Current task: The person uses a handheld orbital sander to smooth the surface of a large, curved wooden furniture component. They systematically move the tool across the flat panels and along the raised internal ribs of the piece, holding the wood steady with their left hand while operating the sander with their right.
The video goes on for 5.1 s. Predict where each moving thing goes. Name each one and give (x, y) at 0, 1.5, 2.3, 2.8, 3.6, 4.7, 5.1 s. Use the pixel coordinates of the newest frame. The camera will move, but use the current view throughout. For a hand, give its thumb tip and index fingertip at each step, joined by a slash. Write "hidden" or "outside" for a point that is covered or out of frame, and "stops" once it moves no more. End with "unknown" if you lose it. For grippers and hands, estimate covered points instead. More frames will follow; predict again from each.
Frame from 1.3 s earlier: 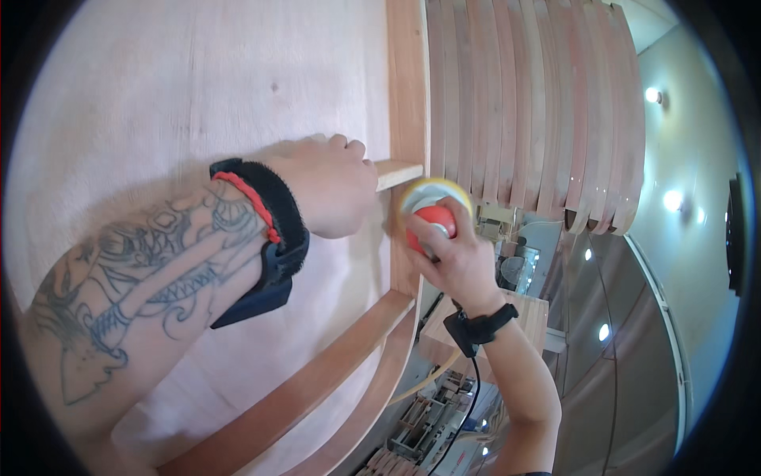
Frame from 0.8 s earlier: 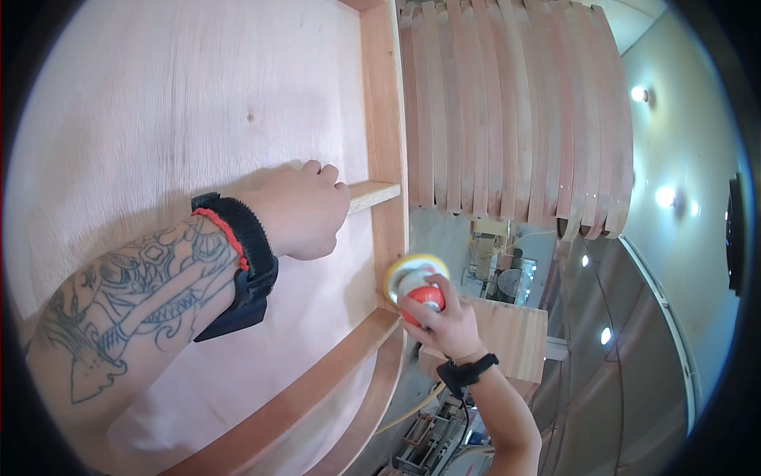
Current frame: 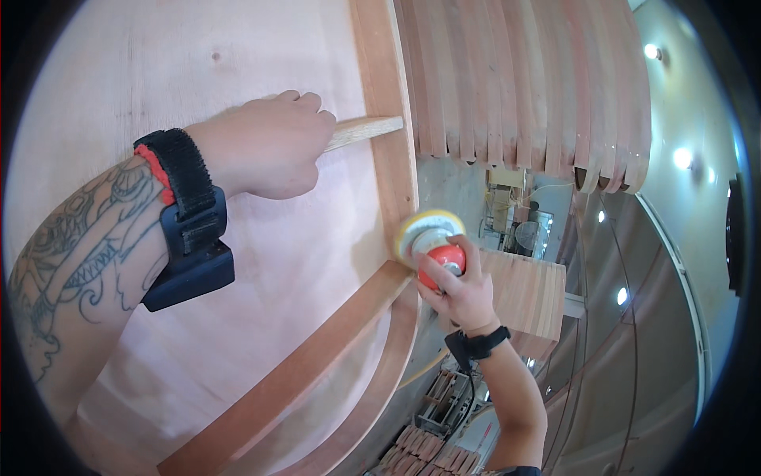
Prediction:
red and white orbital sander with yellow pad: (436, 252) (434, 216) (435, 171) (437, 164) (430, 236) (436, 267) (433, 196)
right hand: (423, 282)/(424, 257) (424, 244)/(429, 212) (435, 188)/(450, 152) (441, 156)/(456, 147) (432, 209)/(423, 211) (434, 246)/(431, 250) (428, 161)/(416, 169)

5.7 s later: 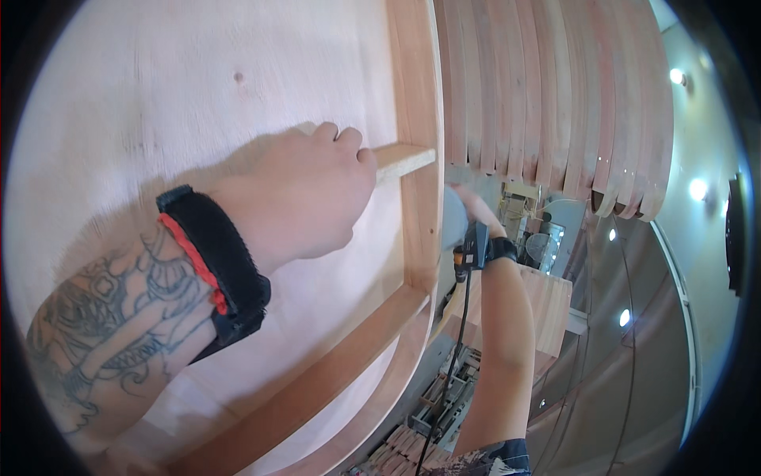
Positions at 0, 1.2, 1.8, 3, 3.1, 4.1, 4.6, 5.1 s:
red and white orbital sander with yellow pad: (454, 217) (466, 270) (516, 251) (487, 236) (478, 232) (457, 232) (484, 241) (476, 221)
left hand: (317, 199)/(334, 175) (344, 203)/(331, 186) (443, 426)/(435, 386) (479, 441)/(456, 415) (483, 435)/(454, 413) (506, 404)/(454, 414) (451, 419)/(443, 383) (417, 437)/(415, 414)
right hand: (448, 182)/(433, 186) (475, 263)/(475, 256) (556, 256)/(536, 233) (527, 237)/(512, 217) (521, 232)/(505, 213) (486, 233)/(506, 217) (495, 241)/(540, 222) (454, 218)/(523, 198)

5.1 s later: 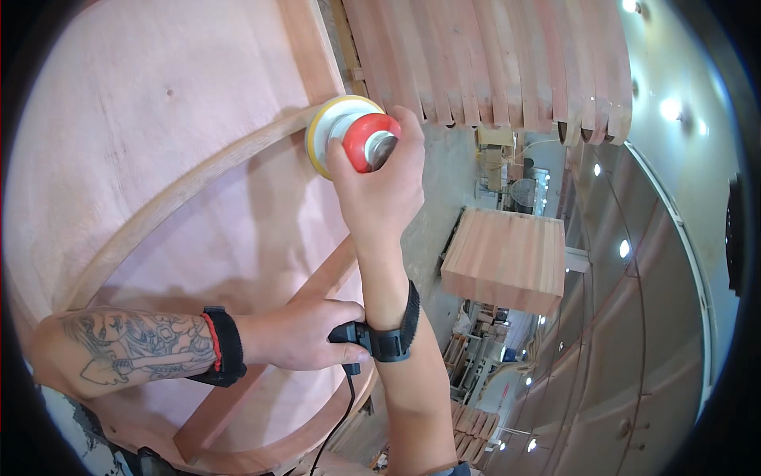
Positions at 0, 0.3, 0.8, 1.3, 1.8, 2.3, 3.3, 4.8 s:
red and white orbital sander with yellow pad: (359, 140) (320, 136) (329, 184) (309, 209) (302, 203) (312, 218) (309, 214) (326, 232)
left hand: (364, 359)/(364, 338) (345, 352)/(358, 328) (364, 349)/(359, 325) (395, 325)/(390, 314) (390, 342)/(398, 333) (418, 369)/(428, 364) (376, 375)/(368, 377) (364, 251)/(365, 249)
right hand: (336, 143)/(402, 111) (311, 135)/(386, 110) (317, 201)/(345, 155) (294, 261)/(302, 207) (292, 242)/(316, 203) (320, 239)/(357, 203) (323, 231)/(352, 213) (339, 254)/(370, 233)

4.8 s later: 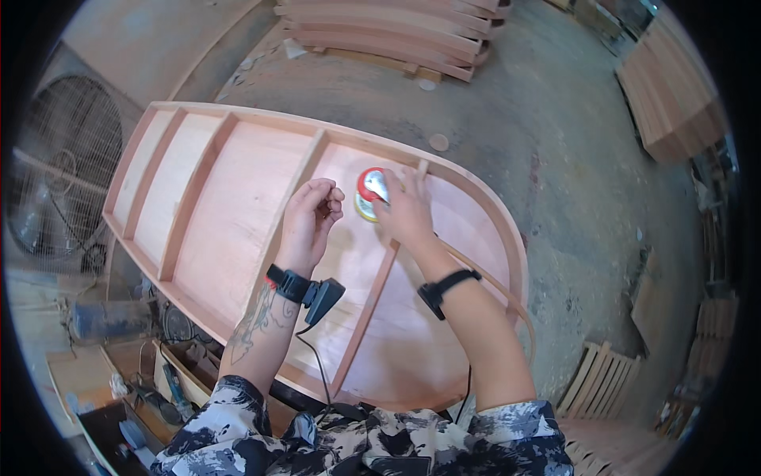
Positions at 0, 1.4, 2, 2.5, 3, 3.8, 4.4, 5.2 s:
left hand: (323, 188)/(331, 186) (354, 165)/(375, 168) (402, 248)/(402, 242) (397, 322)/(398, 318) (414, 363)/(422, 366) (414, 389)/(431, 395) (386, 420)/(411, 420) (385, 305)/(412, 294)
right hand: (375, 198)/(389, 170) (334, 313)/(319, 299) (342, 314)/(331, 311) (359, 325)/(352, 309) (329, 368)/(307, 347) (327, 401)/(316, 384) (325, 387)/(312, 373) (335, 349)/(320, 343)

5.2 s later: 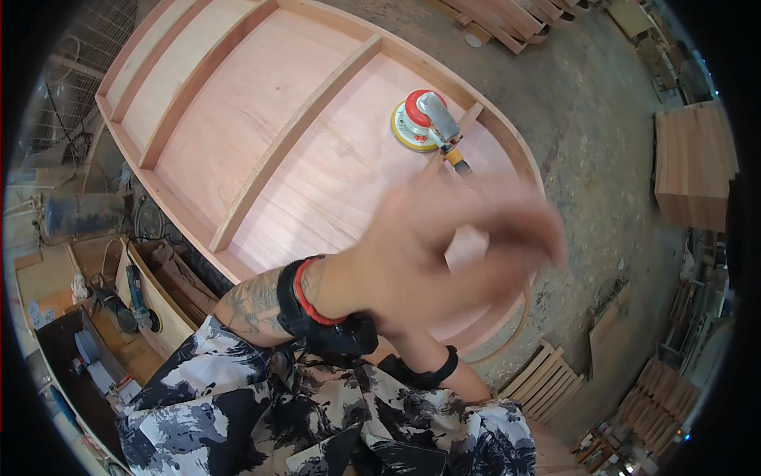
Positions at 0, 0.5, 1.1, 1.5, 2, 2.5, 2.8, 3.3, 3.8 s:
left hand: (516, 246)/(540, 241) (509, 288)/(521, 300) (496, 473)/(481, 470) (509, 433)/(508, 422) (449, 136)/(452, 145) (426, 165)/(424, 165) (368, 120)/(380, 130) (435, 294)/(439, 286) (447, 301)/(452, 298)
right hand: (345, 281)/(324, 269) (335, 314)/(320, 301) (324, 315)/(315, 298) (348, 336)/(339, 307) (363, 290)/(334, 273) (316, 286)/(308, 274) (327, 279)/(325, 271) (521, 163)/(481, 146) (386, 186)/(391, 190)

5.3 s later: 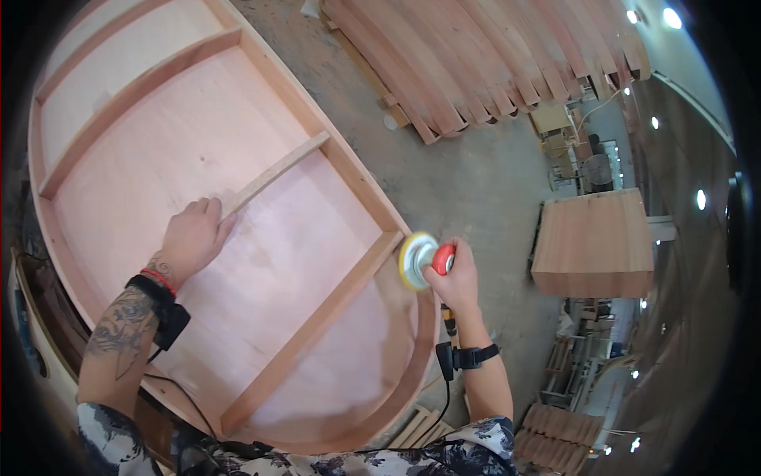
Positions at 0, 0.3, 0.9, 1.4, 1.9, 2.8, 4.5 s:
red and white orbital sander with yellow pad: (432, 259) (434, 261) (441, 262) (454, 325) (433, 247) (451, 301) (432, 257)
left hand: (229, 219)/(211, 216) (231, 213)/(217, 205) (224, 214)/(216, 203) (227, 211)/(219, 201) (223, 212)/(217, 192) (224, 204)/(215, 191) (220, 206)/(211, 194)
right hand: (424, 267)/(444, 243) (430, 261)/(445, 247) (438, 259)/(453, 250) (455, 320)/(465, 316) (433, 242)/(449, 236) (452, 296)/(468, 292) (431, 253)/(450, 247)

